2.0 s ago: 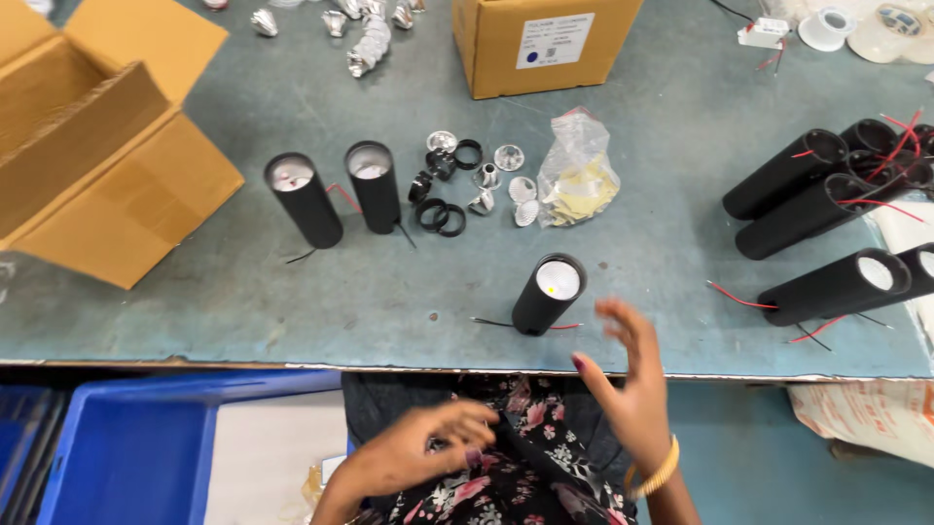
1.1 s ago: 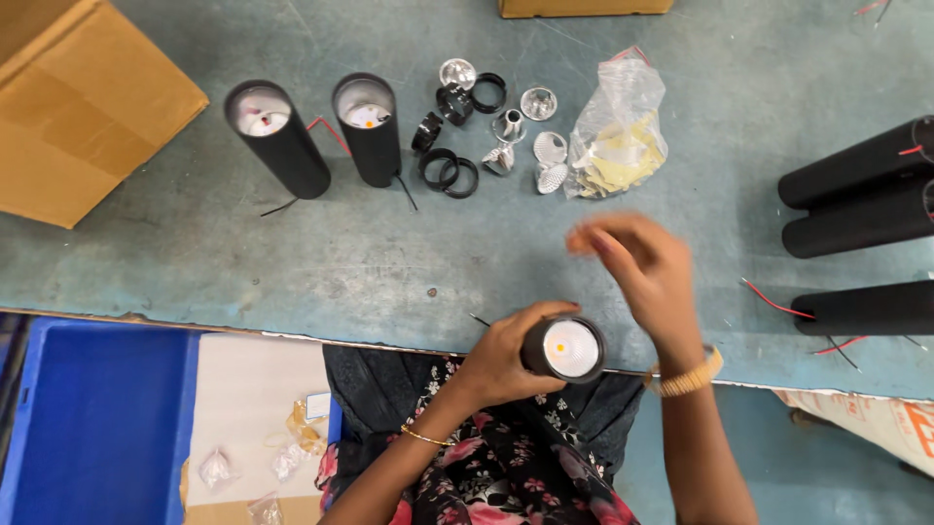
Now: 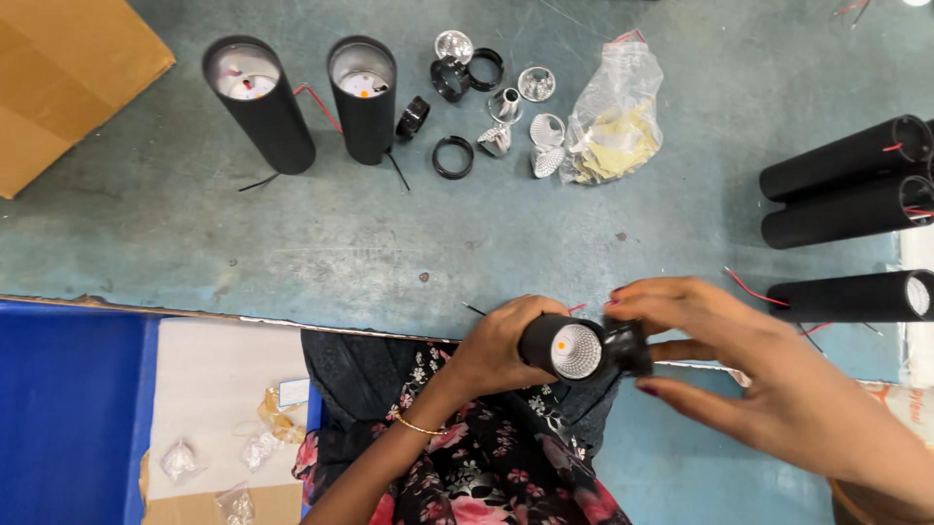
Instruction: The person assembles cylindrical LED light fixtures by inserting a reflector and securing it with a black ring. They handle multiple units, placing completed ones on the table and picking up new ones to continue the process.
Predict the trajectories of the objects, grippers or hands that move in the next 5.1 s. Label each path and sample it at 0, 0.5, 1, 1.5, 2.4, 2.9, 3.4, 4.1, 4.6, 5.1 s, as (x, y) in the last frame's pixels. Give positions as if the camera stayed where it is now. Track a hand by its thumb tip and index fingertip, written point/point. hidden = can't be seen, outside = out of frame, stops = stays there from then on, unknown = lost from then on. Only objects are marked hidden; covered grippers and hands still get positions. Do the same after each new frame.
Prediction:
black cylindrical LED fixture with reflector: (562, 347) (549, 340) (550, 345) (551, 345) (557, 342) (560, 343) (563, 342) (571, 332) (561, 323) (554, 320)
black plastic ring: (626, 347) (582, 350) (583, 353) (581, 355) (579, 352) (579, 354) (577, 351) (574, 345) (573, 344) (570, 339)
left hand: (561, 375)/(562, 318) (554, 376)/(555, 319) (558, 381)/(556, 319) (561, 380)/(560, 320) (560, 381)/(564, 321) (560, 376)/(567, 320) (563, 376)/(567, 318) (588, 346)/(581, 301) (584, 318)/(586, 273) (584, 312)/(589, 273)
right hand: (642, 391)/(604, 313) (587, 396)/(556, 319) (573, 404)/(567, 317) (576, 410)/(572, 327) (583, 403)/(567, 325) (606, 395)/(580, 322) (609, 387)/(578, 317) (607, 372)/(567, 295) (590, 357)/(565, 278) (592, 350)/(570, 274)

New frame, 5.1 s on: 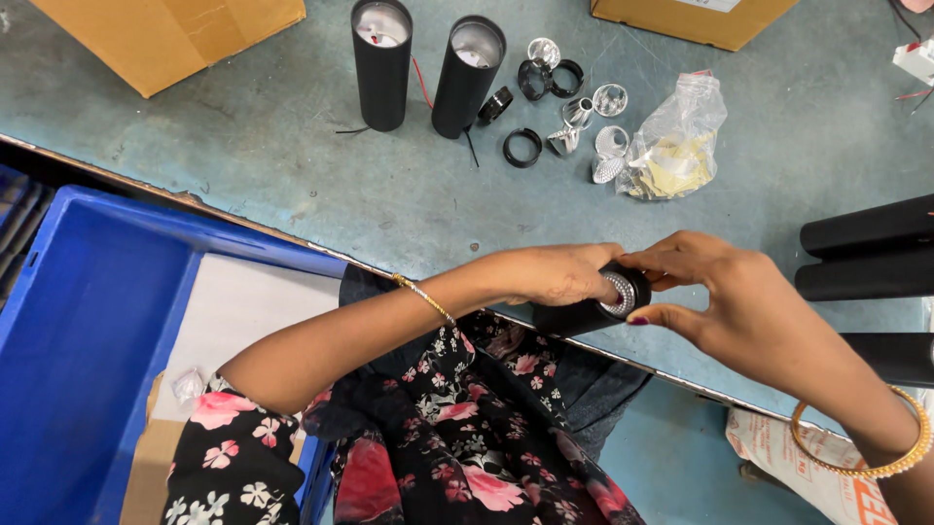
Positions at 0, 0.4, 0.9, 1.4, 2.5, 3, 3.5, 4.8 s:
black cylindrical LED fixture with reflector: (590, 300) (600, 290) (579, 319) (571, 329) (572, 322) (574, 324) (573, 322) (588, 318)
black plastic ring: (622, 290) (625, 282) (600, 315) stops
left hand: (616, 303)/(624, 274) (610, 345)/(611, 253) (571, 358)/(604, 292) (553, 369)/(595, 317) (555, 359)/(595, 309) (558, 363)/(601, 310) (579, 333)/(582, 305) (575, 361)/(606, 308)
right hand: (626, 326)/(617, 255) (623, 318)/(633, 259) (616, 359)/(576, 281) (609, 368)/(571, 305) (601, 360)/(573, 304) (599, 364)/(570, 308) (591, 362)/(585, 294) (590, 366)/(591, 301)

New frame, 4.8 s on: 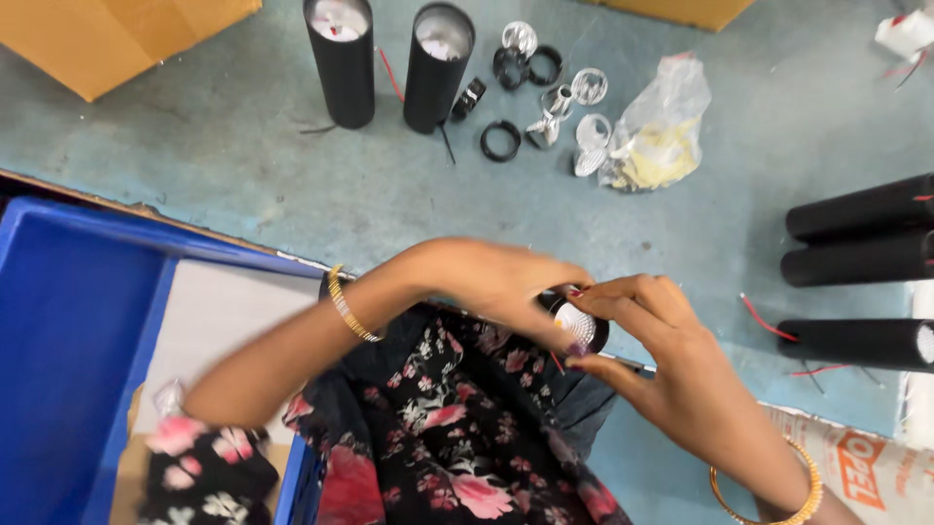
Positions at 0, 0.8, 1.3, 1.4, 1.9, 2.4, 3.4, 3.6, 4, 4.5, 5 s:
black cylindrical LED fixture with reflector: (572, 319) (563, 327) (561, 329) (559, 329) (560, 328) (555, 322) (557, 327) (555, 327) (556, 331) (559, 326) (563, 322)
left hand: (560, 364)/(591, 305) (555, 368)/(575, 317) (552, 371)/(577, 321) (550, 372)/(573, 322) (558, 371)/(580, 309) (570, 339)/(561, 302) (573, 323)/(569, 303) (574, 329)/(575, 303) (573, 334)/(573, 310) (576, 330)/(582, 292) (586, 328)/(588, 286)
right hand: (576, 370)/(574, 302) (584, 373)/(576, 293) (586, 376)/(573, 297) (586, 377)/(575, 299) (584, 375)/(571, 294) (579, 374)/(574, 303) (582, 371)/(587, 307) (589, 371)/(587, 311) (589, 380)/(593, 318) (595, 369)/(595, 305) (604, 366)/(596, 301)

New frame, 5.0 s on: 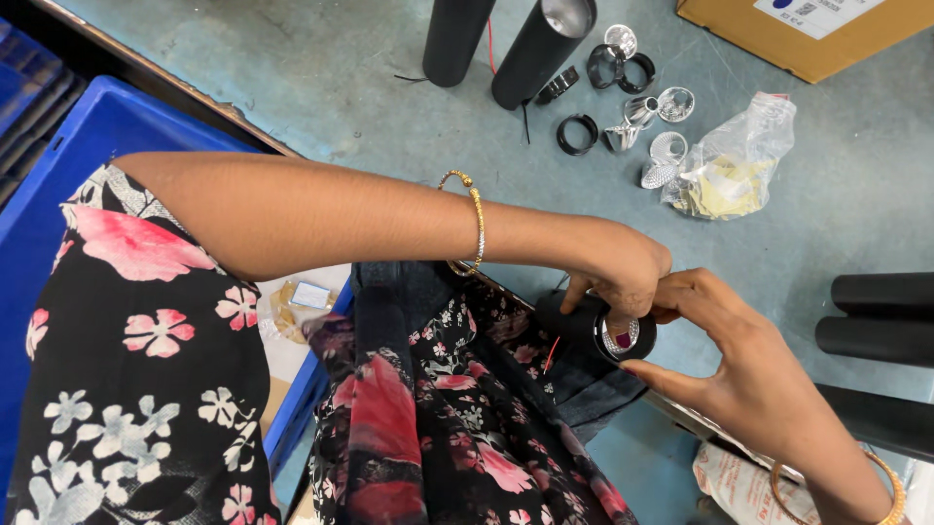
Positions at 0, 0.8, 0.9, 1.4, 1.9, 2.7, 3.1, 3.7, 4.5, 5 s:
black cylindrical LED fixture with reflector: (595, 325) (591, 325) (589, 326) (586, 343) (591, 334) stops
black plastic ring: (625, 334) (620, 333) (616, 338) (609, 350) (620, 336) (619, 337) (624, 331) (630, 337) (677, 344) (659, 343)
left hand: (616, 337)/(624, 299) (616, 340)/(625, 302) (621, 344)/(625, 311) (576, 372)/(615, 310) (573, 362)/(607, 315) (570, 361)/(610, 314) (572, 358)/(613, 311) (570, 361)/(611, 313) stops
right hand: (633, 375)/(640, 310) (618, 374)/(642, 307) (612, 377)/(633, 312) (603, 392)/(616, 320) (619, 381)/(625, 308) (609, 382)/(617, 309) (618, 378)/(624, 304) (633, 386)/(632, 310) (666, 391)/(684, 313) (638, 383)/(660, 313)

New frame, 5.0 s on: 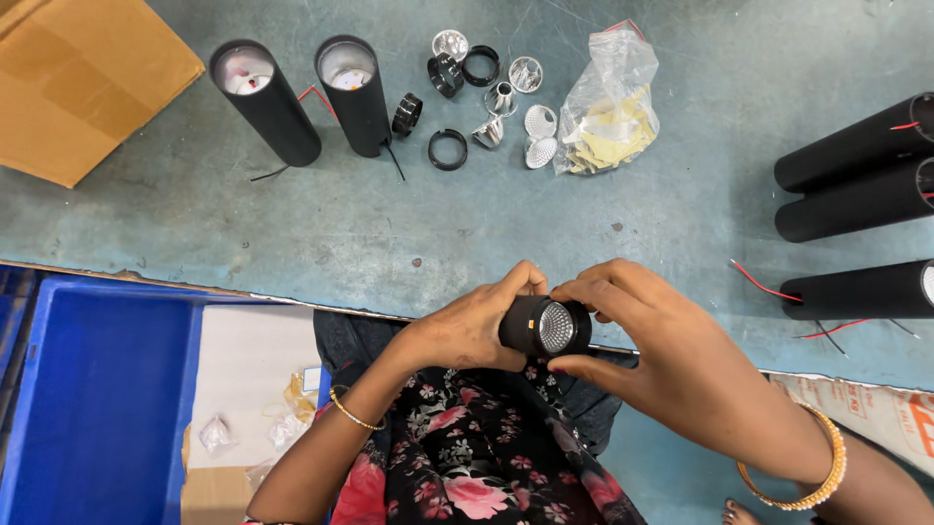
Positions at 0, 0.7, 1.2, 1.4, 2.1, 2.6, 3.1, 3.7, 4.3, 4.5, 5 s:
black cylindrical LED fixture with reflector: (534, 324) (536, 324) (538, 325) (541, 326) (534, 319) (538, 320) (541, 325) (530, 301) hidden hidden hidden
black plastic ring: (563, 328) (558, 329) (557, 328) (560, 333) (548, 326) (554, 324) (556, 330) (533, 309) hidden hidden hidden
left hand: (522, 367)/(539, 298) (530, 370)/(538, 298) (530, 371)/(541, 296) (531, 373)/(544, 298) (527, 365)/(536, 287) (529, 366)/(539, 292) (532, 369)/(540, 294) (542, 340)/(522, 268) (548, 349)/(559, 304) (544, 352)/(556, 311) (567, 332)/(568, 288)
right hand: (559, 374)/(553, 299) (553, 370)/(553, 297) (556, 371)/(557, 294) (558, 373)/(560, 301) (550, 367)/(543, 295) (552, 367)/(555, 293) (553, 372)/(560, 297) (517, 338)/(546, 285) (439, 304)/(463, 271) (445, 306)/(473, 291) (457, 279)/(465, 258)

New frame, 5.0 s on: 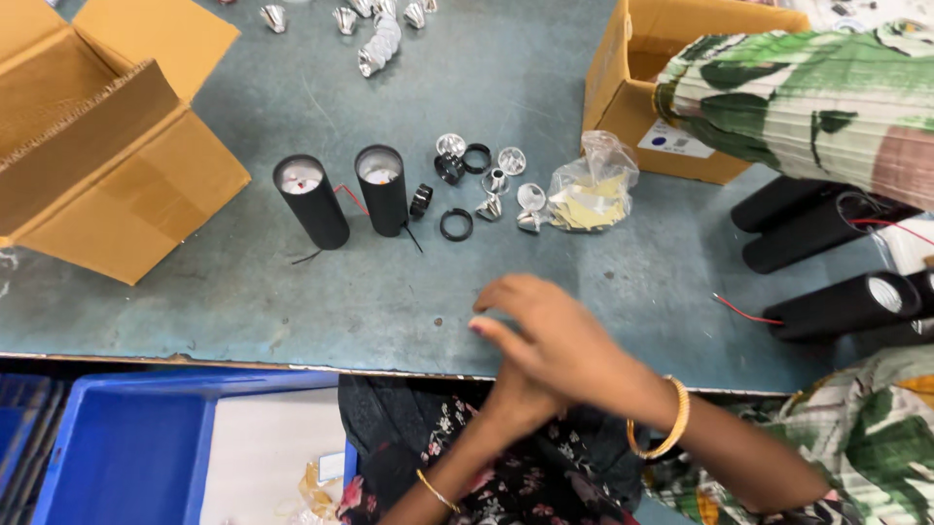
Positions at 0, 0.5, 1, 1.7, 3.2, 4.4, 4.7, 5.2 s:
black cylindrical LED fixture with reflector: hidden (550, 350) (549, 352) (561, 383) (567, 386) (569, 378) stops
black plastic ring: hidden (558, 340) (589, 330) stops
left hand: (580, 380)/(575, 339) (561, 391)/(567, 307) (560, 389)/(563, 332) (568, 419)/(568, 355) (577, 427)/(571, 358) (591, 401)/(558, 344) (591, 400)/(558, 342) (600, 403)/(562, 344)
right hand: (482, 327)/(486, 311) (561, 338)/(547, 314) (599, 311)/(594, 295) (612, 322)/(610, 305) (588, 409)/(574, 369) (602, 399)/(584, 374) (583, 389)/(569, 364) (585, 396)/(575, 373)

